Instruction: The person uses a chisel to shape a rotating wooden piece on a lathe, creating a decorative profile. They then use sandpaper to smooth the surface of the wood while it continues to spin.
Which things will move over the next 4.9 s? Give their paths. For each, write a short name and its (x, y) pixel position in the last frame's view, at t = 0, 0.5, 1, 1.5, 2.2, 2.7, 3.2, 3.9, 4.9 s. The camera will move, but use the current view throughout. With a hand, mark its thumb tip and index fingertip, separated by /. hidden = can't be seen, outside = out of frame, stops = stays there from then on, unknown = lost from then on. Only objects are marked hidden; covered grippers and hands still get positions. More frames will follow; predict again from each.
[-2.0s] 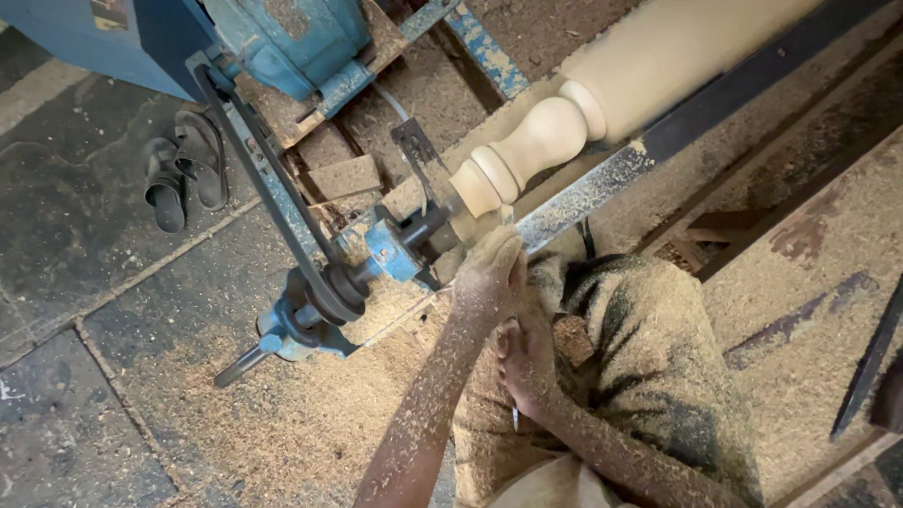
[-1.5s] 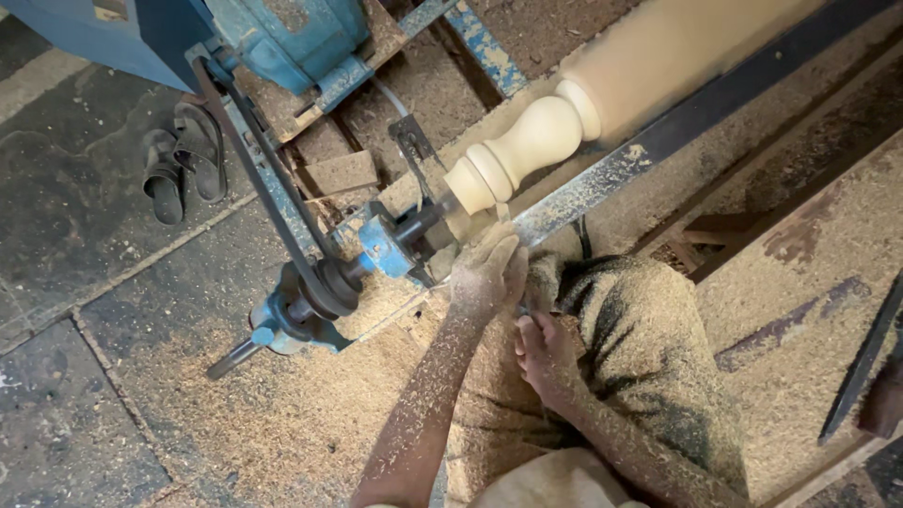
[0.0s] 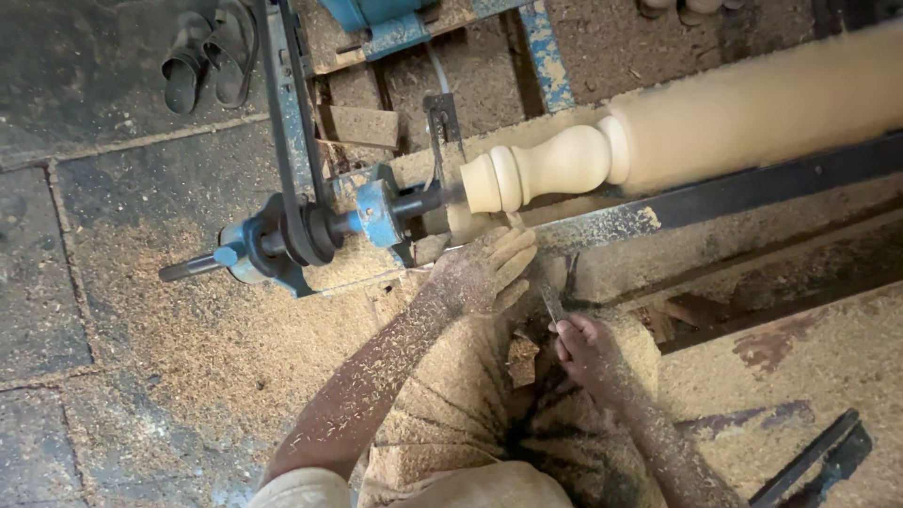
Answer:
narrow steel turning chisel: (550, 299) (564, 296) (581, 286) (580, 271) (576, 265) (550, 295) (541, 298) (558, 293) (538, 342)
left hand: (523, 283)/(530, 246) (511, 290)/(531, 248) (513, 288)/(535, 247) (509, 288)/(535, 244) (511, 288)/(540, 246) (507, 275)/(534, 242) (508, 273)/(534, 246) (508, 277)/(532, 250) (498, 279)/(519, 256)
right hand: (562, 329)/(552, 335) (576, 319)/(569, 327) (586, 306)/(584, 311) (608, 293)/(606, 302) (596, 300)/(597, 313) (573, 303)/(568, 289) (568, 303)/(570, 288) (575, 304)/(581, 284) (518, 337)/(526, 307)

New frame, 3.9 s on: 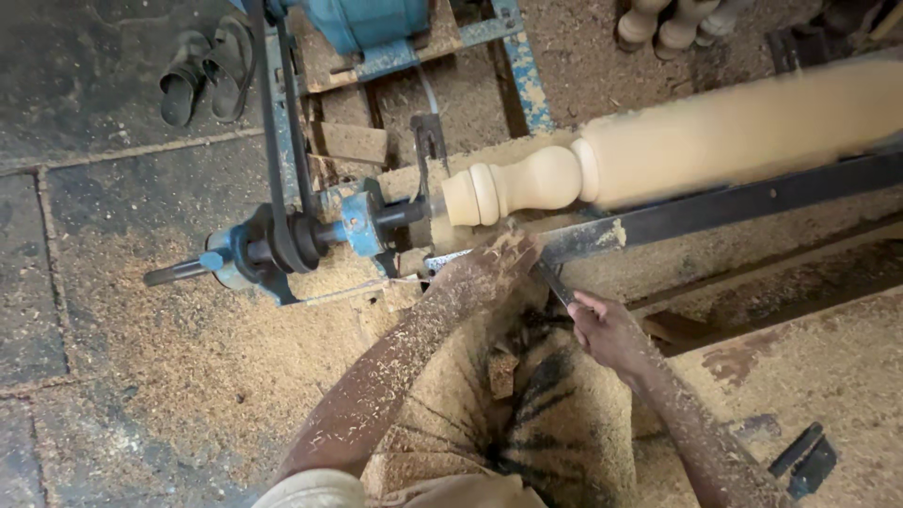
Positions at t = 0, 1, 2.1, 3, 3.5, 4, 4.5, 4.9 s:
narrow steel turning chisel: (563, 294) (521, 324) (502, 311) (546, 349) (690, 471) (676, 427) stops
long dark flat chisel with pointed tang: (787, 459) (787, 459) (787, 459) (787, 459) (787, 459) outside (694, 465) (592, 407)
left hand: (503, 282)/(526, 256) (493, 284)/(513, 262) (474, 259)/(495, 248) (482, 299)/(488, 267) (482, 290)/(497, 256) (502, 343)/(502, 307) (560, 328)/(579, 298) (518, 309)/(545, 291)
right hand: (569, 307)/(573, 288) (514, 340)/(521, 312) (490, 332)/(504, 300) (522, 359)/(530, 332) (626, 480)/(644, 460) (677, 453)/(682, 455) (643, 417)/(624, 428) (547, 397)/(541, 368)

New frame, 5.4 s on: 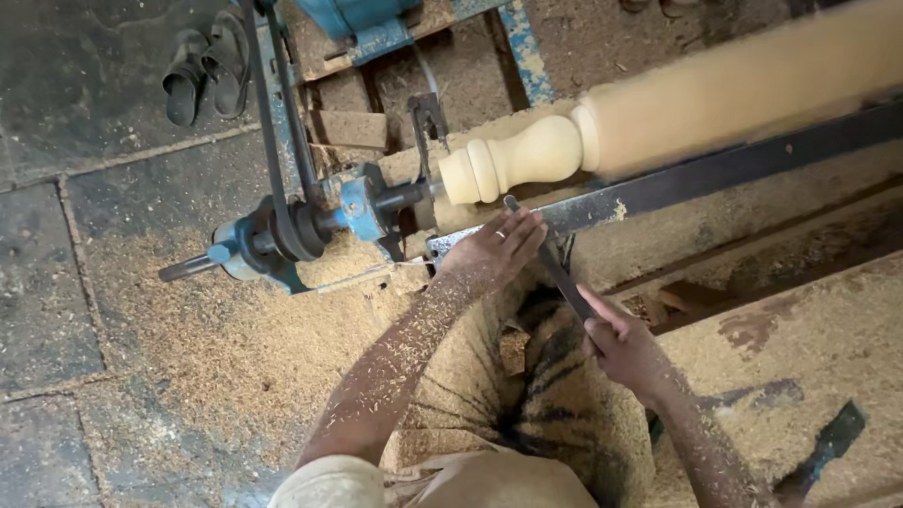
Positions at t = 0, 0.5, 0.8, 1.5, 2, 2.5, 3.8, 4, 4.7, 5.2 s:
long dark flat chisel with pointed tang: (569, 288) (567, 281) (565, 279) (566, 275) (562, 276) (558, 283) (564, 261) stops
left hand: (517, 258)/(539, 226) (514, 254)/(535, 219) (512, 253)/(534, 220) (511, 243)/(533, 210) (512, 244)/(528, 212) (505, 239)/(528, 208) (501, 236)/(529, 207) (494, 235)/(529, 208) (501, 225)/(530, 206) (500, 229)/(534, 209)
right hand: (590, 327)/(583, 288) (585, 320)/(577, 283) (582, 318)/(576, 283) (580, 314)/(574, 276) (577, 314)/(571, 275) (566, 313)/(562, 277) (584, 302)/(574, 263) (587, 301)/(576, 262) (583, 301)/(572, 262) (579, 297)/(571, 260)

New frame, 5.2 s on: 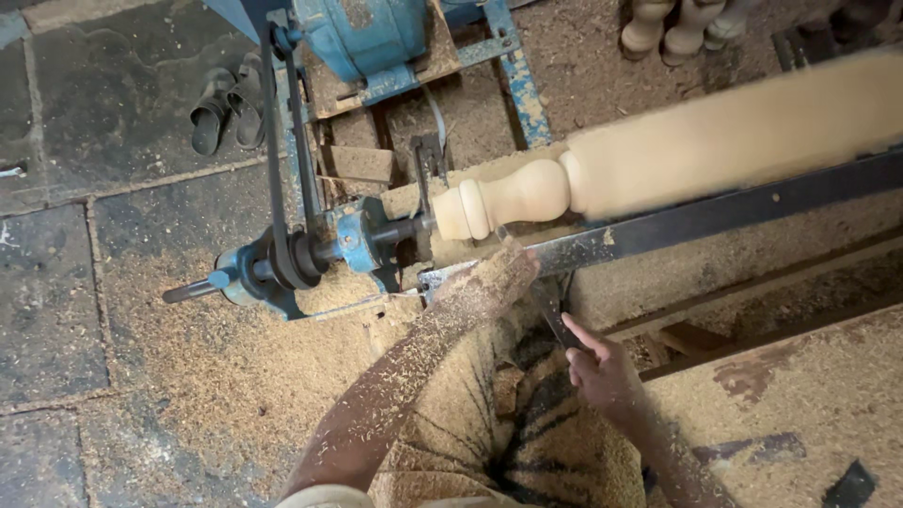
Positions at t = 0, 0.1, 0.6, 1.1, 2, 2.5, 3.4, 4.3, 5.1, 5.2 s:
long dark flat chisel with pointed tang: (555, 320) (553, 319) (546, 320) (543, 320) (533, 319) (553, 317) (526, 320) (548, 315) stops
left hand: (497, 276)/(531, 260) (501, 277)/(533, 258) (502, 282)/(531, 258) (501, 278)/(530, 257) (502, 263)/(534, 248) (501, 281)/(539, 256) (506, 275)/(538, 253) (517, 278)/(538, 254) (516, 272)/(535, 249) (514, 262)/(533, 241)
right hand: (571, 351)/(566, 312) (568, 353)/(565, 314) (554, 354)/(555, 316) (549, 361)/(551, 327) (535, 359)/(544, 327) (563, 351)/(562, 310) (522, 358)/(535, 328) (554, 359)/(559, 322) (569, 353)/(569, 314) (568, 351)/(573, 316)

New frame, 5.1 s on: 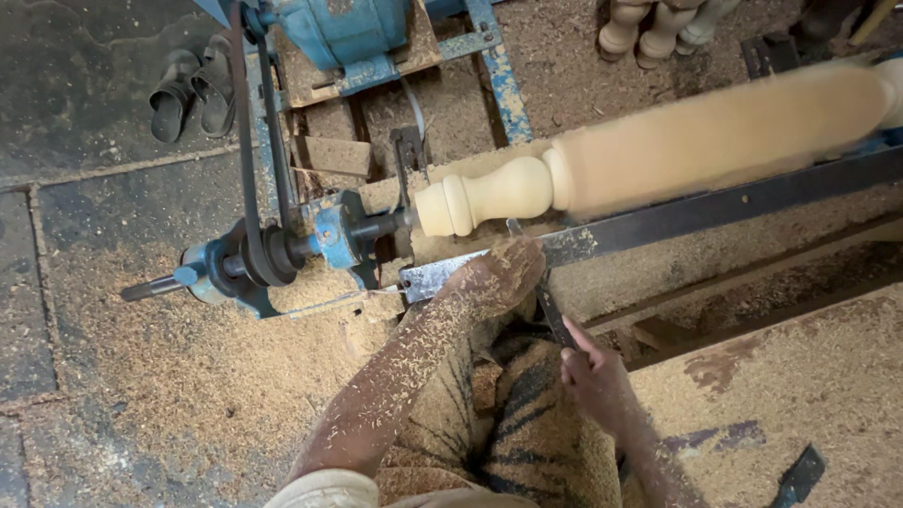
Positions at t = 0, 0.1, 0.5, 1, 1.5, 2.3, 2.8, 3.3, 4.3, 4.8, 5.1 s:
long dark flat chisel with pointed tang: (553, 313) (552, 314) (546, 314) (528, 316) (542, 314) (528, 311) (536, 311) (538, 311) (530, 316) (538, 312) (536, 305)
left hand: (512, 275)/(533, 253) (510, 266)/(531, 245) (510, 280)/(529, 255) (509, 285)/(536, 260) (512, 283)/(536, 256) (508, 280)/(535, 255) (507, 276)/(535, 253) (503, 283)/(526, 257) (510, 286)/(530, 259) (517, 270)/(543, 246) (457, 283)/(511, 242)
right hand: (567, 355)/(565, 316) (566, 352)/(569, 318) (559, 358)/(557, 321) (520, 359)/(534, 327) (545, 354)/(551, 317) (522, 356)/(537, 322) (536, 356)/(544, 320) (543, 354)/(548, 317) (531, 360)/(539, 327) (545, 352)/(552, 320) (547, 346)/(555, 313)

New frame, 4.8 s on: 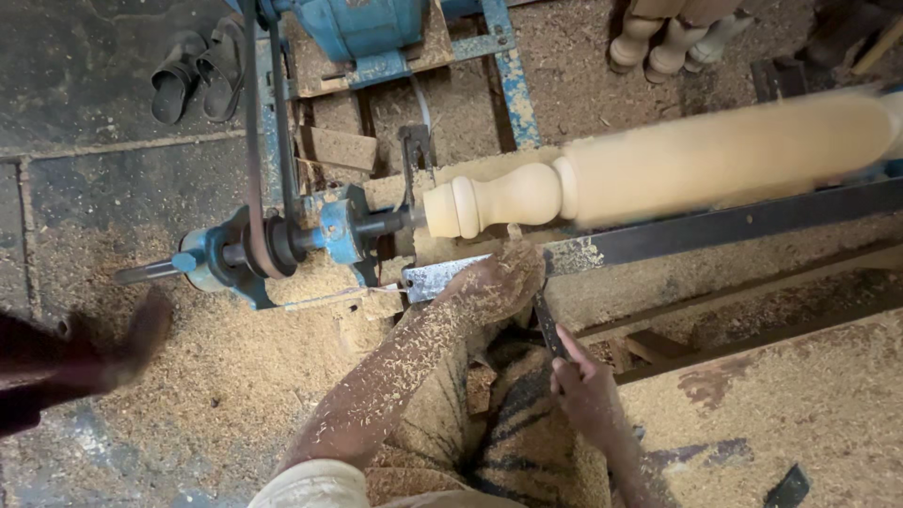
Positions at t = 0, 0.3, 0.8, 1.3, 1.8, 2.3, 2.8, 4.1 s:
long dark flat chisel with pointed tang: (546, 320) (546, 314) (541, 314) (522, 328) (514, 325) (529, 322) (538, 318) (515, 335)
left hand: (520, 276)/(549, 252) (463, 293)/(519, 250) (503, 283)/(522, 257) (498, 284)/(522, 266) (498, 301)/(519, 274) (494, 299)/(516, 270) (496, 300)/(518, 269) (504, 302)/(528, 276)
right hand: (557, 362)/(561, 328) (559, 356)/(563, 321) (559, 357)/(557, 320) (532, 362)/(531, 322) (520, 371)/(521, 334) (542, 367)/(539, 324) (558, 360)/(551, 322) (515, 380)/(522, 346)

